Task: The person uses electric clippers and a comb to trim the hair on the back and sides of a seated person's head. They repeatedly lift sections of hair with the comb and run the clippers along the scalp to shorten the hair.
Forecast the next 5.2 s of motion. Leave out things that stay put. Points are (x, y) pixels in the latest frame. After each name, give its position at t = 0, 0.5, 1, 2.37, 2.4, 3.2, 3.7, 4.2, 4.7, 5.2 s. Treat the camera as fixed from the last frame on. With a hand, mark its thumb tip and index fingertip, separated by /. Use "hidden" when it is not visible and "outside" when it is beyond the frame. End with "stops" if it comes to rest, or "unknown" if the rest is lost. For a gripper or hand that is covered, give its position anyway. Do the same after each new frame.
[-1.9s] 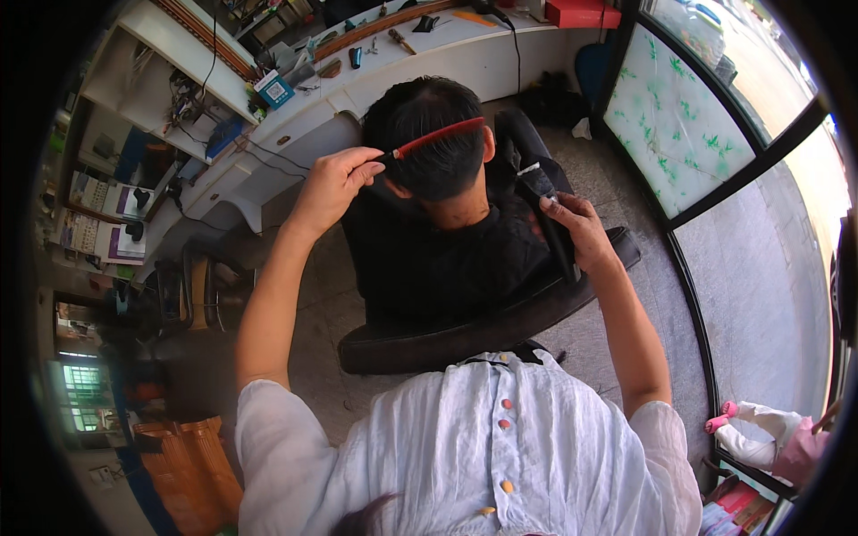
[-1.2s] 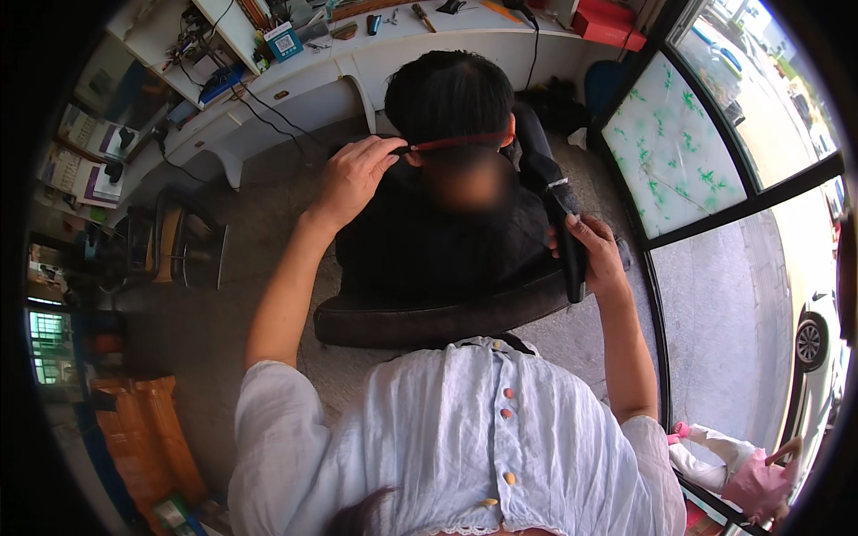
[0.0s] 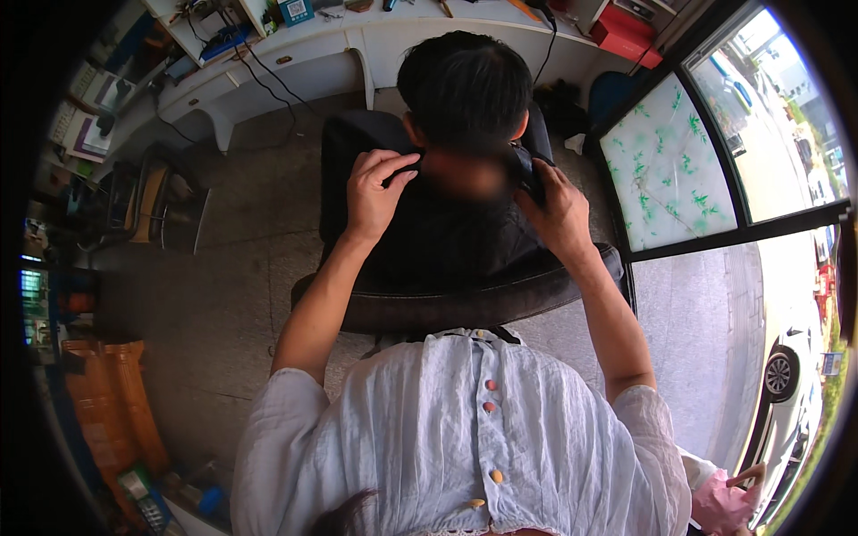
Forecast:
red comb with black handle: (442, 159) (443, 155) hidden hidden hidden (427, 170) (430, 156) (433, 140) (433, 131) (436, 128)
black electric hair clippers: (534, 185) (524, 179) (526, 181) hidden hidden (517, 206) (507, 201) (480, 185) (509, 189) (497, 172)
left hand: (413, 173)/(415, 155) (413, 163)/(419, 152) (414, 173)/(420, 159) (409, 156)/(416, 143) (409, 157)/(417, 141) (396, 173)/(402, 157) (391, 143)/(397, 131) (394, 143)/(404, 131) (396, 132)/(406, 116) (399, 130)/(410, 116)
right hand: (519, 191)/(535, 159) (512, 188)/(532, 157) (501, 200)/(518, 160) (507, 183)/(523, 151) (503, 183)/(520, 150) (498, 210)/(520, 182) (485, 201)/(511, 176) (464, 194)/(491, 162) (490, 191)/(512, 178) (477, 183)/(496, 156)

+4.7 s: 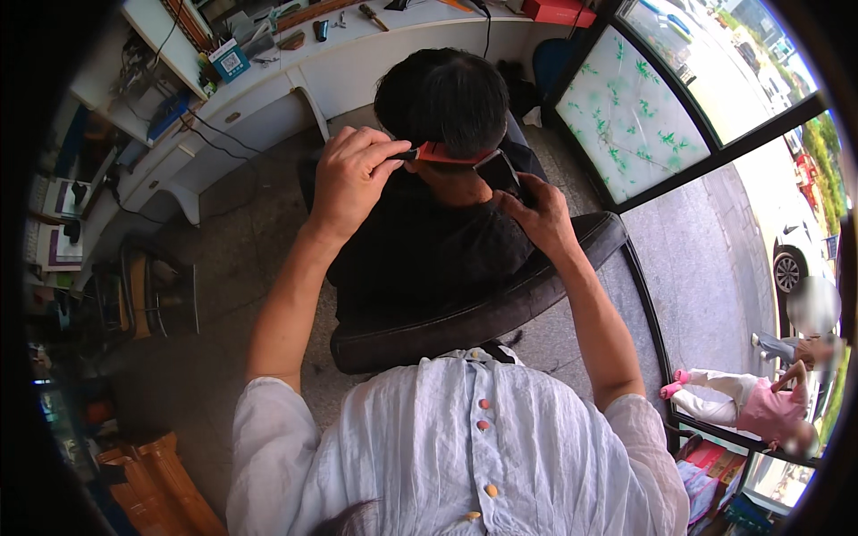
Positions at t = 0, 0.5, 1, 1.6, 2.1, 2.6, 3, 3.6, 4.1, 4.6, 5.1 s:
red comb with black handle: (433, 154) (437, 151) (435, 154) (437, 147) (435, 168) (424, 147) (421, 186) (433, 162) (434, 158) (416, 179) (431, 155)
black electric hair clippers: (512, 189) (501, 177) (522, 179) (496, 167) (511, 219) (516, 225) (510, 215) (500, 205) (490, 193) (490, 206) (487, 203)
left hand: (396, 163)/(403, 146) (400, 161)/(411, 145) (397, 162)/(405, 142) (400, 157)/(414, 138) (393, 175)/(396, 163) (373, 166)/(380, 155) (386, 189)/(393, 171) (393, 164)/(404, 151) (397, 162)/(411, 149) (387, 176)/(395, 158) (394, 150)/(407, 138)
right hand: (497, 196)/(510, 177) (486, 192)/(494, 161) (505, 190)/(514, 168) (483, 186)/(491, 149) (497, 230)/(503, 208) (497, 216)/(494, 212) (493, 216)/(501, 195) (486, 212)/(501, 187) (474, 205)/(489, 173) (478, 215)/(492, 191) (470, 212)/(488, 189)

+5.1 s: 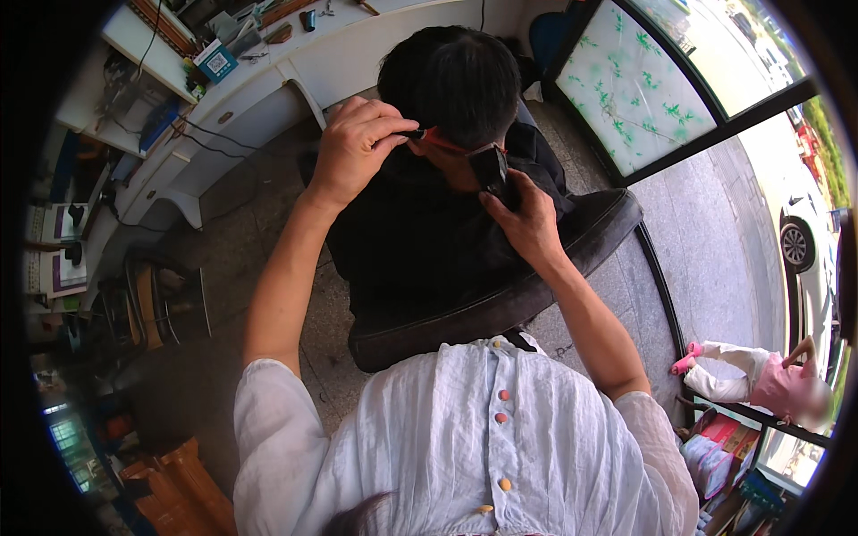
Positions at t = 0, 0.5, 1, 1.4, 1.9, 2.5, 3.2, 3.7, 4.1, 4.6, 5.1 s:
red comb with black handle: (440, 139) (436, 133) (427, 143) (420, 152) (428, 135) (439, 130) (467, 91) (473, 120) (471, 128) (467, 172) (458, 169)
black electric hair clippers: (501, 186) (483, 169) (500, 193) (497, 195) (500, 193) (468, 172) (558, 251) (589, 215) (569, 185) (547, 163) (542, 148)
left hand: (400, 137)/(413, 123) (406, 135)/(420, 122) (395, 141)/(405, 126) (383, 153)/(393, 133) (392, 130)/(403, 118) (399, 130)/(415, 115) (420, 133)/(415, 118) (443, 161)/(436, 149) (444, 172)/(434, 160) (443, 196)/(434, 178) (438, 194)/(430, 177)
right hand: (485, 197)/(501, 172) (466, 185)/(484, 150) (484, 204)/(501, 179) (480, 206)/(500, 181) (484, 201)/(506, 174) (450, 187)/(476, 151) (549, 235)/(546, 229) (583, 201)/(572, 202) (562, 172)/(548, 175) (543, 167)/(529, 154) (540, 164)/(530, 128)

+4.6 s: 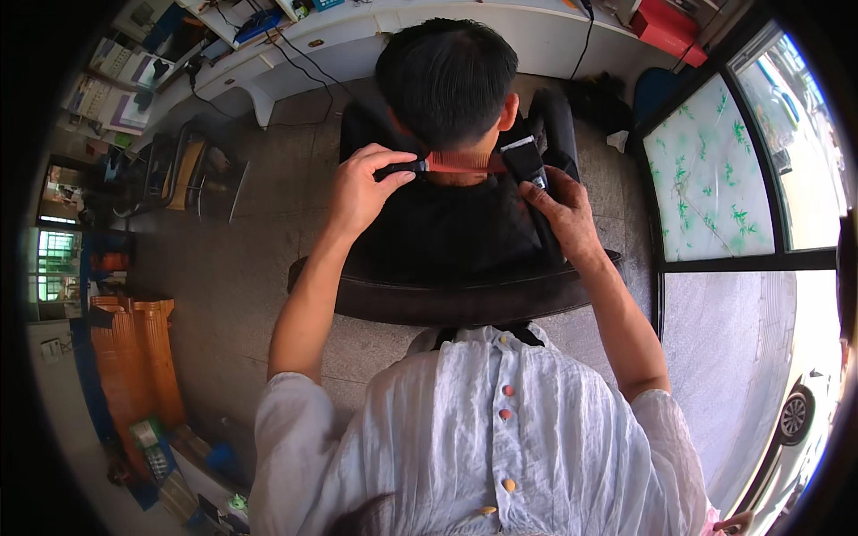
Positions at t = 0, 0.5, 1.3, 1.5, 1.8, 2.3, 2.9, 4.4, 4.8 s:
red comb with black handle: (445, 163) (438, 158) (441, 138) (440, 140) (436, 146) (436, 134) (444, 149) (433, 132) (431, 128)
black electric hair clippers: (535, 188) (530, 168) (511, 158) (495, 158) (528, 160) (517, 156) (522, 153) (520, 154) (487, 145)
left hand: (411, 176)/(410, 157) (411, 174)/(408, 155) (412, 151)/(414, 135) (415, 154)/(415, 137) (407, 159)/(405, 142) (406, 147)/(404, 130) (413, 158)/(413, 141) (404, 142)/(403, 125) (402, 138)/(401, 121)
right hand: (522, 188)/(525, 173) (519, 182)/(528, 144) (500, 173)/(512, 134) (488, 176)/(499, 135) (516, 175)/(532, 137) (507, 169)/(521, 135) (512, 167)/(527, 136) (511, 167)/(528, 134) (479, 162)/(494, 129)

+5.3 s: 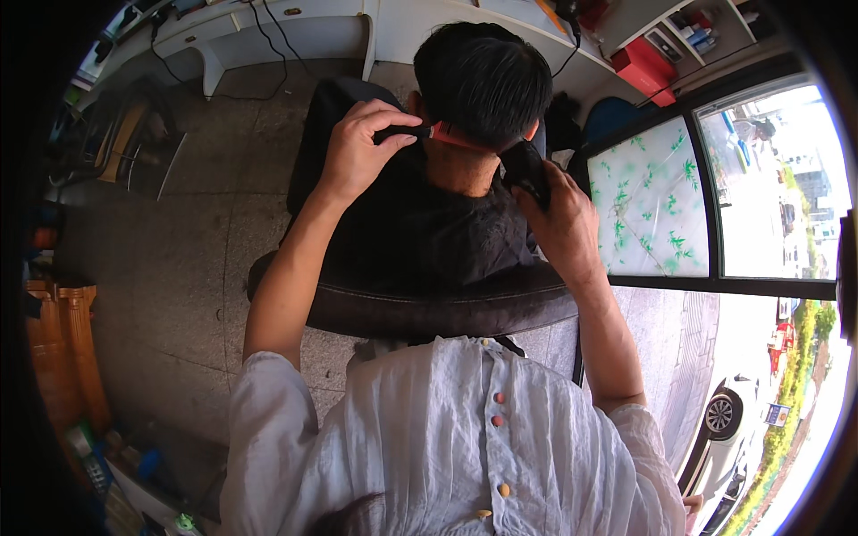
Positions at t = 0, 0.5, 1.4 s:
red comb with black handle: (449, 134) (453, 130) (463, 155)
black electric hair clippers: (531, 180) (505, 163) (540, 193)
left hand: (411, 139)/(416, 121) (415, 132)/(422, 114) (421, 163)/(427, 143)
right hand: (521, 191)/(542, 162) (496, 178)/(520, 148) (528, 193)/(533, 172)

